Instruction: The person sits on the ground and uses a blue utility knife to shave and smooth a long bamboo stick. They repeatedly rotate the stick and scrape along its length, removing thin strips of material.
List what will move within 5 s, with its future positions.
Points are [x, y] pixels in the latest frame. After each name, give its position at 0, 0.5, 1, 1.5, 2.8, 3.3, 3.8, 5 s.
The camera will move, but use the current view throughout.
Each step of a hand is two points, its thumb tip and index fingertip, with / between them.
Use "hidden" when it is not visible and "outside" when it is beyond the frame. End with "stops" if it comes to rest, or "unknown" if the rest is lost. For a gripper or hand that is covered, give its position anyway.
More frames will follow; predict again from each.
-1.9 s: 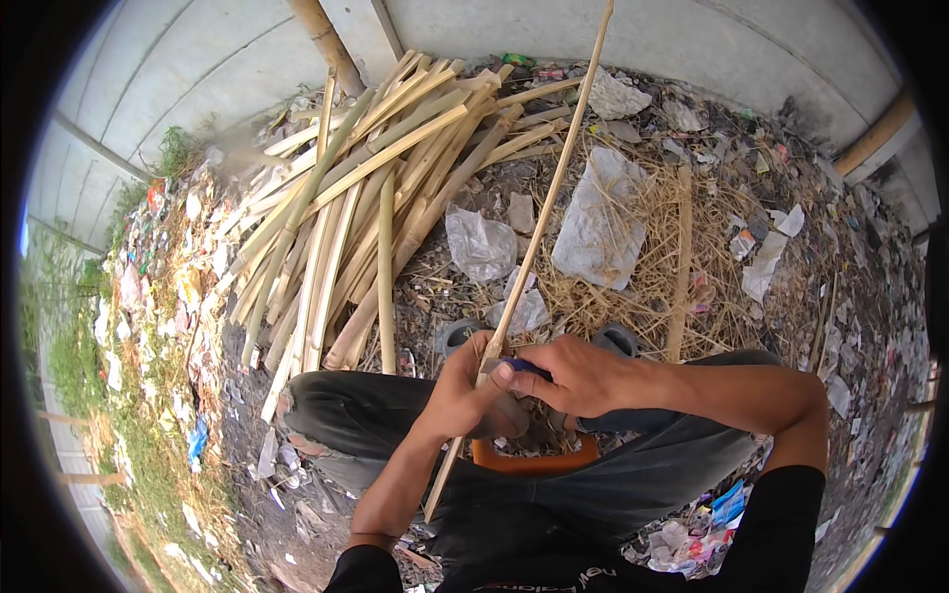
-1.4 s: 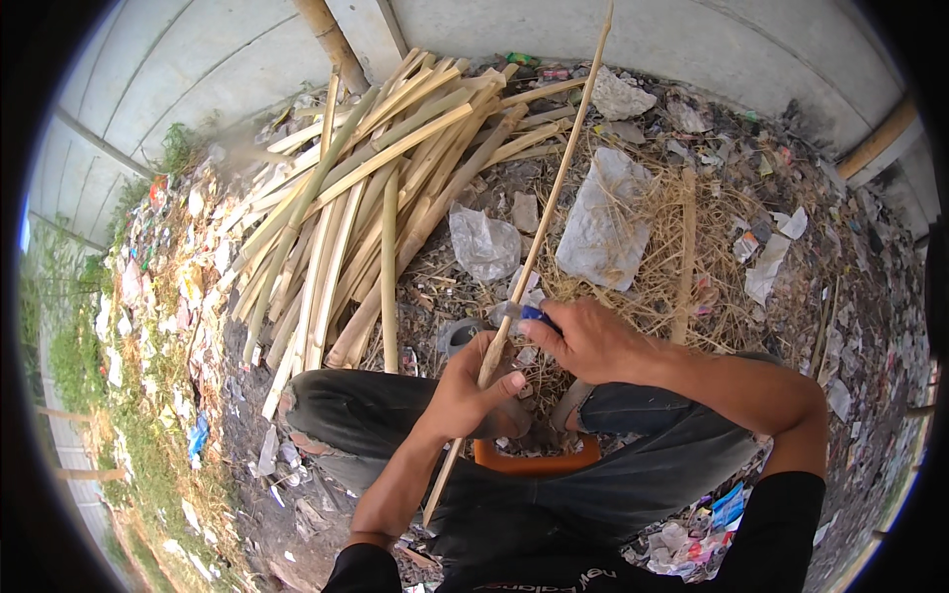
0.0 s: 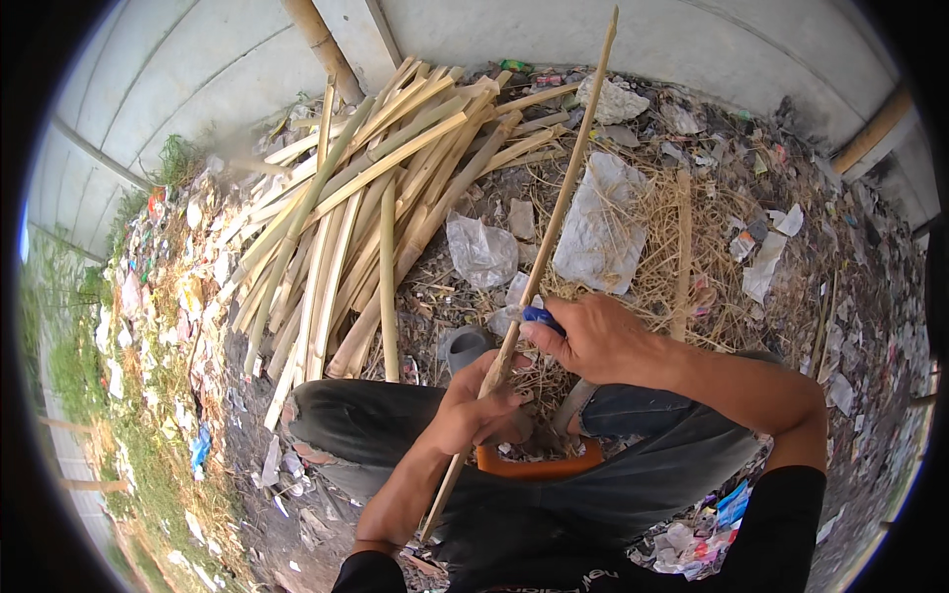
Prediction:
long bamboo stick: [537, 273] [568, 279] [552, 261] [544, 264] [540, 288] [543, 278] [594, 319] [538, 330]
blue utility knife: [541, 316] [644, 150] [599, 221] [612, 189] [540, 374] [547, 349] [704, 151] [609, 262]
left hand: [516, 401]/[525, 362] [521, 418]/[529, 374] [515, 401]/[508, 361] [511, 402]/[502, 365] [519, 395]/[511, 355] [513, 395]/[505, 356] [534, 426]/[538, 388] [513, 386]/[517, 404]
right hand: [528, 329]/[559, 326] [627, 165]/[647, 200] [578, 240]/[606, 251] [600, 190]/[623, 221] [533, 381]/[563, 369] [534, 360]/[564, 351] [694, 142]/[700, 171] [575, 286]/[607, 297]

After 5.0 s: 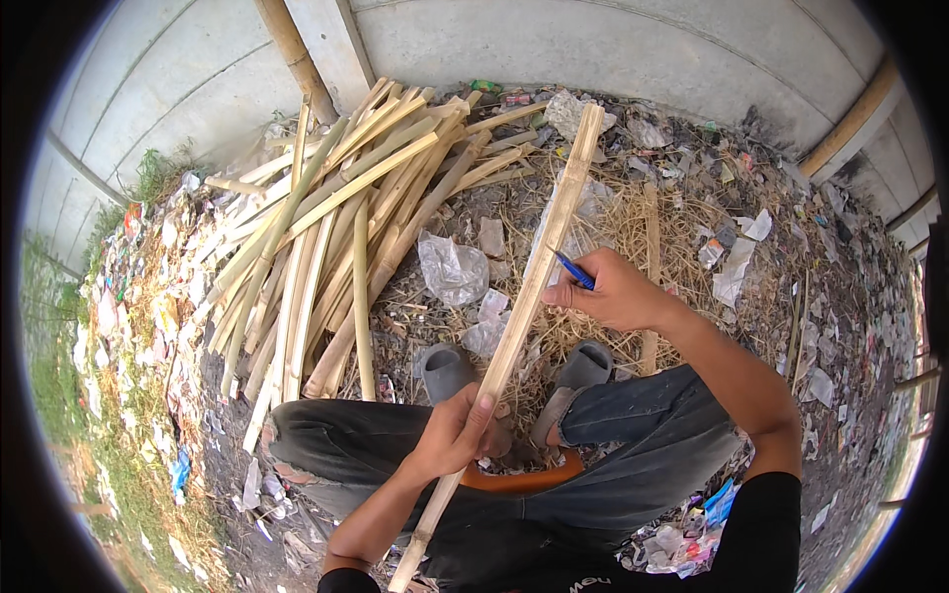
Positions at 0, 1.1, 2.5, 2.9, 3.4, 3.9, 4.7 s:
long bamboo stick: [512, 341] [494, 345] [515, 320] [514, 313] [581, 334] [542, 339] [496, 348]
blue utility knife: [578, 273] [564, 230] [520, 366] [519, 362] [699, 208] [606, 234] [550, 261]
left hand: [490, 397]/[495, 415] [477, 383]/[485, 406] [489, 392]/[498, 358] [487, 399]/[490, 364] [515, 433]/[525, 396] [503, 397]/[524, 372] [475, 383]/[490, 357]
right hand: [546, 297]/[578, 307] [551, 234]/[579, 247] [513, 377]/[541, 364] [517, 349]/[548, 339] [690, 155]/[674, 179] [575, 233]/[580, 249] [534, 278]/[556, 276]

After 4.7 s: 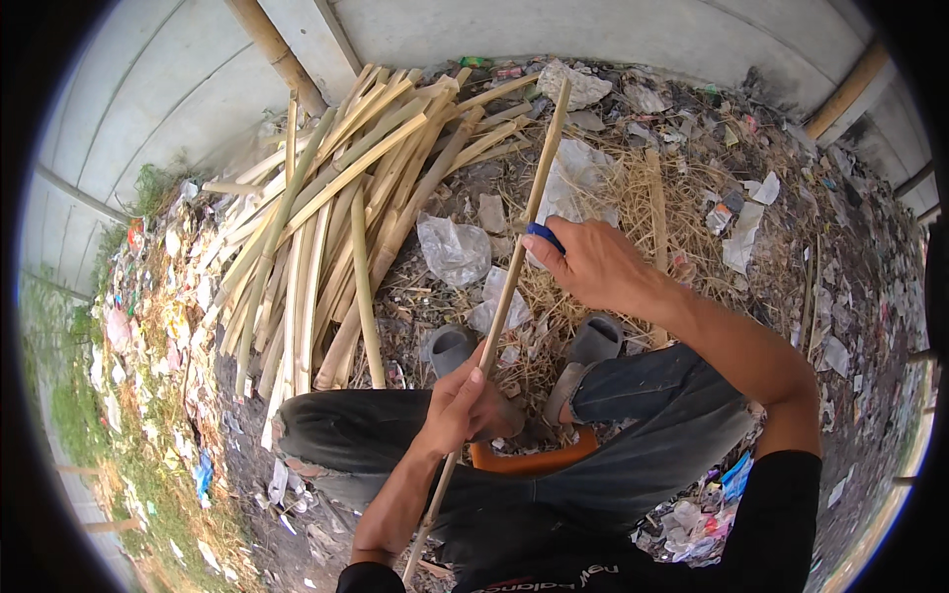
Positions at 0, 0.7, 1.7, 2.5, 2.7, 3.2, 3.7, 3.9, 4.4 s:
long bamboo stick: [497, 329] [504, 327] [536, 337] [482, 342] [484, 342] [503, 345] [536, 295] [575, 287] [563, 288]
blue utility knife: [546, 236] [537, 291] [642, 161] [515, 332] [519, 297] [632, 150] [606, 167] [659, 124] [657, 140]
left hand: [476, 367]/[493, 338] [484, 372]/[494, 340] [514, 393]/[520, 348] [470, 359]/[474, 325] [471, 359]/[476, 325] [488, 370]/[496, 336] [503, 387]/[509, 354] [509, 393]/[523, 367] [499, 389]/[520, 365]
right hand: [529, 255]/[554, 251] [531, 286]/[559, 284] [613, 142]/[622, 163] [507, 342]/[531, 322] [507, 319]/[533, 305] [607, 148]/[604, 181] [577, 165]/[582, 185] [644, 116]/[642, 137] [639, 135]/[647, 152]

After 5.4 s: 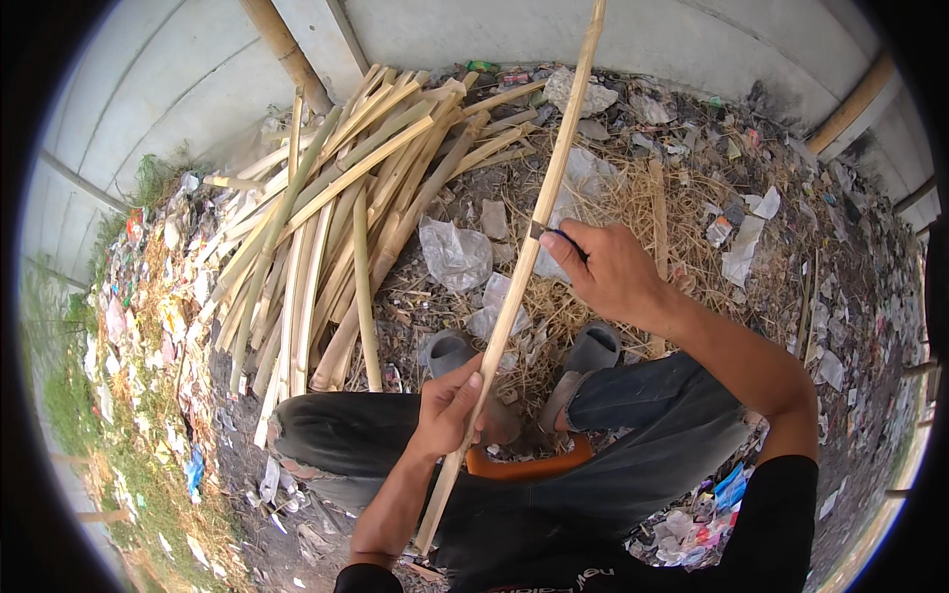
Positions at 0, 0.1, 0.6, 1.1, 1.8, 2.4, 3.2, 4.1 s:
long bamboo stick: [520, 277] [525, 277] [506, 282] [505, 278] [507, 273] [518, 276] [543, 251] [541, 252]
blue utility knife: [560, 237] [534, 316] [530, 288] [522, 300] [507, 360] [527, 309] [559, 271] [538, 341]
left hand: [477, 374]/[494, 350] [478, 373]/[493, 349] [470, 366]/[488, 346] [438, 362]/[481, 343] [421, 378]/[476, 338] [440, 385]/[482, 339] [508, 393]/[485, 344] [507, 393]/[489, 348]
right hand: [549, 246]/[564, 256] [526, 312]/[546, 312] [519, 300]/[542, 303] [511, 320]/[532, 319] [502, 356]/[522, 348] [497, 330]/[534, 338] [533, 285]/[571, 298] [531, 365]/[547, 356]

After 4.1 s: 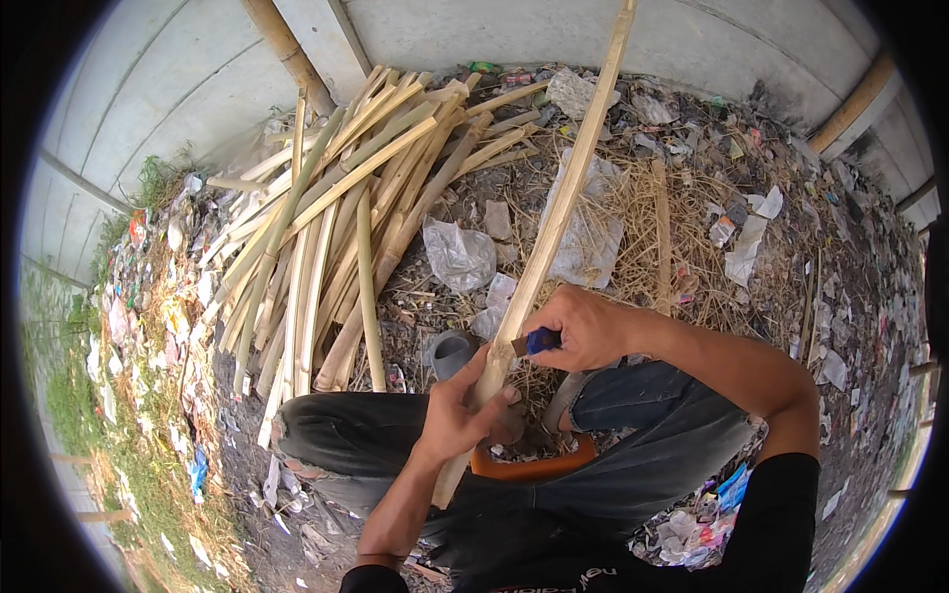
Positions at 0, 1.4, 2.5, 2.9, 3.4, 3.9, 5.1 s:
long bamboo stick: [544, 252] [523, 257] [526, 259] [536, 259] [542, 260] [514, 254] [562, 270]
blue utility knife: [541, 341] [533, 304] [532, 318] [536, 326] [537, 332] [558, 297] [563, 359]
left hand: [510, 393]/[492, 348] [497, 393]/[487, 341] [500, 395]/[492, 344] [502, 398]/[496, 345] [506, 398]/[501, 347] [498, 387]/[477, 340] [516, 403]/[514, 354]
right hand: [535, 364]/[551, 355] [514, 318]/[555, 317] [509, 333]/[561, 338] [510, 337]/[562, 351] [512, 351]/[567, 359] [529, 335]/[554, 307] [555, 389]/[575, 370]

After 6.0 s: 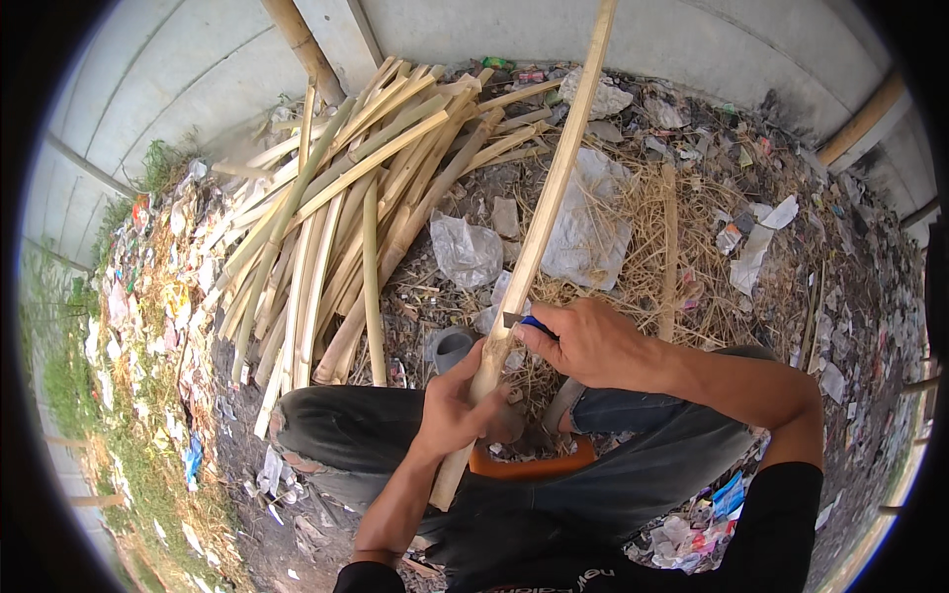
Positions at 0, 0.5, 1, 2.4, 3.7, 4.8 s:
blue utility knife: [534, 323] [534, 327] [533, 338] [537, 312] [539, 333] [554, 269]
right hand: [529, 315]/[549, 312] [523, 331]/[543, 326] [511, 349]/[545, 362] [518, 322]/[547, 337] [511, 345]/[554, 354] [541, 284]/[564, 286]

